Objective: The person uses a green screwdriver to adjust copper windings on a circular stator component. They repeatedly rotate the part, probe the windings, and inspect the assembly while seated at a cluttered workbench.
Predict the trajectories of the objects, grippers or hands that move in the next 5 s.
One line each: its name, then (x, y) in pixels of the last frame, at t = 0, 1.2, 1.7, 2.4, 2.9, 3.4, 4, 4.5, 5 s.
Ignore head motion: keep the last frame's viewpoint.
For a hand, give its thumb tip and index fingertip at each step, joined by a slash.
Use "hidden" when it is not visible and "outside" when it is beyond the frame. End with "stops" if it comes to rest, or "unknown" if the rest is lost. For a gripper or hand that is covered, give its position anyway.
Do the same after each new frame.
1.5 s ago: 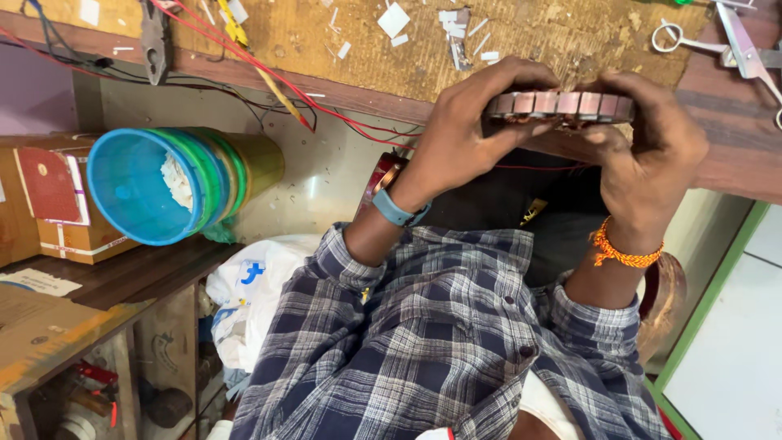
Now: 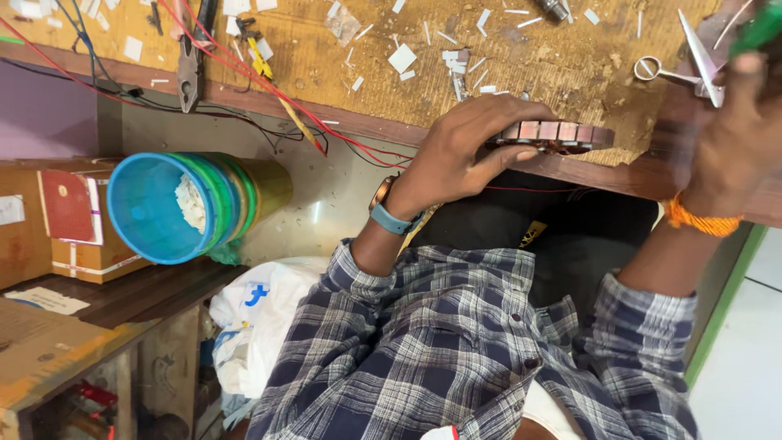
circular stator with copper windings: (552, 136) (555, 139) (554, 144) (548, 135) (548, 105) (526, 87) (532, 88) (535, 89) (540, 90)
green-handled screwdriver: (758, 33) (676, 185) (670, 169) (657, 159) (691, 171) (687, 180) (678, 178) (675, 182) (629, 183)
left hand: (532, 154)/(542, 111) (530, 164)/(543, 119) (533, 167)/(545, 123) (531, 160)/(538, 118) (504, 110)/(518, 72) (477, 90)/(477, 40) (481, 96)/(479, 46) (484, 100)/(479, 48) (495, 104)/(483, 51)
right hand: (735, 59)/(752, 30) (643, 169)/(710, 172) (657, 169)/(695, 160) (662, 163)/(674, 146) (705, 186)/(682, 168) (703, 188)/(684, 176) (683, 178)/(662, 173) (677, 181)/(656, 178) (617, 185)/(614, 178)

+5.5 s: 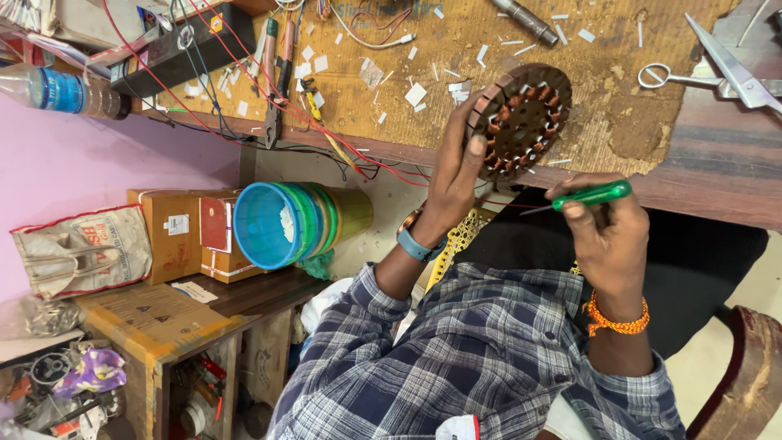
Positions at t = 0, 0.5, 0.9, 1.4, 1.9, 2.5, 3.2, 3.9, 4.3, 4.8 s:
circular stator with copper windings: (520, 120) (532, 128) (544, 122) (556, 122) (582, 100) (575, 93) (580, 105) (569, 113) stops
green-handled screwdriver: (584, 197) (569, 191) (585, 173) (640, 151) (675, 104) (664, 103) (684, 108) stops
left hand: (477, 138)/(479, 95) (490, 164)/(500, 102) (476, 186)/(486, 114) (529, 136)/(520, 80) (549, 107)/(545, 60) (542, 86)/(537, 39) (525, 102)/(535, 67) (508, 127)/(519, 89) (521, 125)/(517, 79) (529, 123)/(516, 84)
right hand: (570, 199)/(575, 185) (516, 191)/(571, 140) (540, 159)/(583, 115) (594, 144)/(624, 113) (633, 115)/(647, 104) (620, 102)/(638, 99) (634, 112)/(657, 92) (624, 116)/(650, 93) (630, 116)/(654, 99) (624, 115)/(650, 102)

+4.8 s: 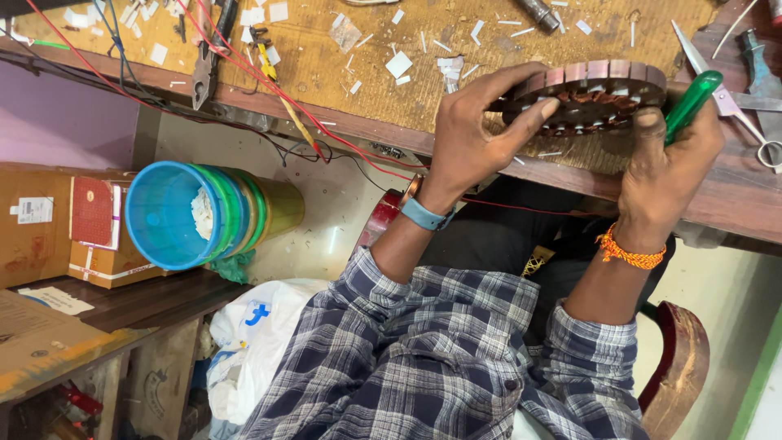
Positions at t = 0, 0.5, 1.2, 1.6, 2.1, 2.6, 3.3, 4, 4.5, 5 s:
circular stator with copper windings: (586, 98) (579, 94) (550, 104) (526, 120) (522, 154) (536, 109) (543, 107) (539, 185) (544, 189) (540, 184)
green-handled screwdriver: (687, 109) (678, 110) (616, 107) (595, 118) (592, 170) (609, 106) (604, 110) (605, 213) (613, 223) (606, 215)
left hand: (548, 109)/(538, 68) (542, 110)/(542, 58) (518, 131)/(524, 76) (509, 133)/(515, 95) (505, 177)/(513, 139) (519, 134)/(510, 69) (520, 112)/(527, 59) (508, 218)/(524, 175) (526, 226)/(545, 184) (521, 208)/(535, 180)
right hand: (644, 108)/(649, 103) (626, 107)/(645, 111) (580, 101)/(595, 84) (550, 114)/(565, 85) (539, 152)/(561, 134) (563, 103)/(583, 81) (559, 105)/(584, 79) (569, 193)/(567, 162) (588, 204)/(575, 178) (565, 200)/(566, 175)

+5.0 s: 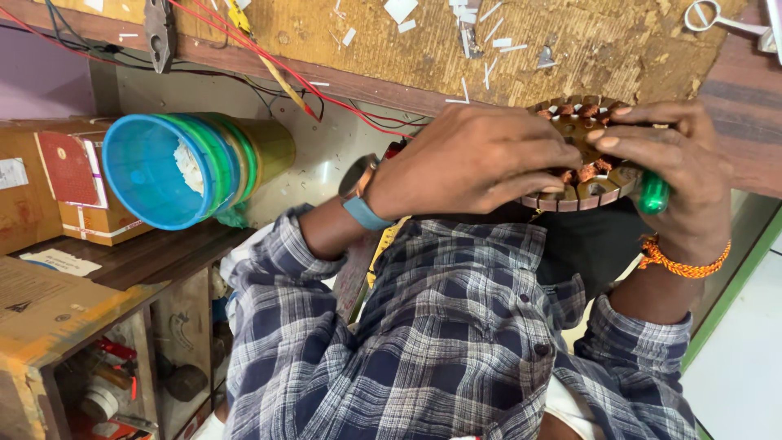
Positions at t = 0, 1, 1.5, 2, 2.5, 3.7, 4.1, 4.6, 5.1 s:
circular stator with copper windings: (574, 155) (615, 80) (589, 77) (572, 65) (581, 77) (578, 42) (577, 40) (587, 60) (588, 58)
green-handled screwdriver: (653, 193) (693, 99) outside (682, 84) outside (635, 121) (687, 71) (715, 96) (666, 180)
left hand: (551, 191)/(572, 156) (572, 142)/(599, 145) (603, 104)/(619, 36) (537, 68)/(553, 22) (562, 100)/(583, 44) (540, 60)/outside (529, 61)/outside (542, 86)/(573, 22) (540, 77)/(575, 9)
right hand: (599, 167)/(608, 144) (630, 111)/(655, 26) outside (601, 66)/(640, 15) outside (590, 75)/(592, 69) (651, 40)/(632, 51) (690, 59)/(660, 65) (640, 151)/(641, 122)

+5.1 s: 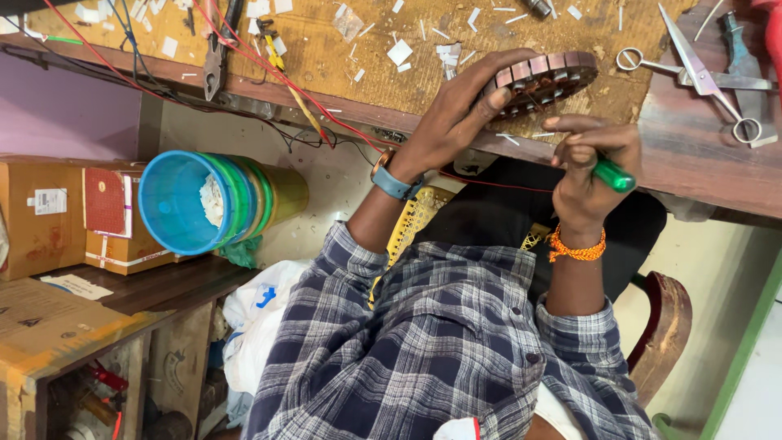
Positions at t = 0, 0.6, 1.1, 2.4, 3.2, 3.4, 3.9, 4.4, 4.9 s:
circular stator with copper windings: (539, 84) (525, 66) (504, 61) (534, 75) (542, 79) (537, 81) (541, 91) (550, 130) (546, 164)
green-handled screwdriver: (610, 175) (602, 145) (658, 167) (591, 124) (627, 156) (632, 153) (642, 135) (644, 190) (655, 246)
left hand: (505, 96)/(527, 53) (485, 63)/(503, 21) (460, 55)/(469, 13) (529, 81)/(517, 50) (533, 83)/(527, 51) (520, 82)/(518, 53) (544, 105)/(535, 67) (549, 161)/(535, 111) (539, 210)/(559, 154)
right hand: (584, 150)/(587, 134) (577, 116)/(577, 125) (641, 132)/(635, 134) (556, 102)/(555, 94) (605, 120)/(592, 112) (609, 126)/(592, 117) (609, 114)/(629, 92) (610, 165)/(629, 145) (614, 214)/(647, 188)

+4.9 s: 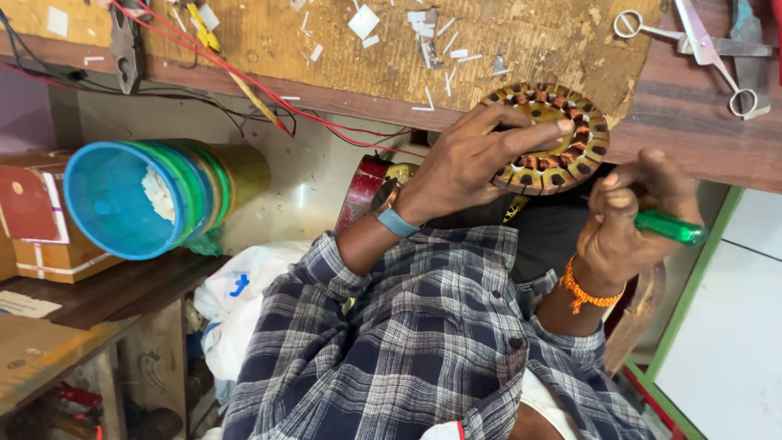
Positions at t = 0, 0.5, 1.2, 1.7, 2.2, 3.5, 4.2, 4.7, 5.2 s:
green-handled screwdriver: (660, 225) (634, 236) (650, 233) (594, 250) (710, 250) (652, 174) (655, 183) (652, 186) (657, 176)
left hand: (532, 188)/(558, 129) (521, 182)/(564, 170) (516, 179)/(561, 193) (520, 179)/(559, 177) (517, 173)/(545, 160) (505, 178)/(529, 159) (496, 176)/(528, 157) stops
right hand: (615, 191)/(652, 159) (582, 201)/(611, 176) (597, 204)/(619, 185) (610, 253)/(587, 240) (716, 262)/(713, 236) (625, 176)/(639, 160) (621, 194)/(630, 176) (621, 193)/(637, 185) (639, 195)/(642, 176)

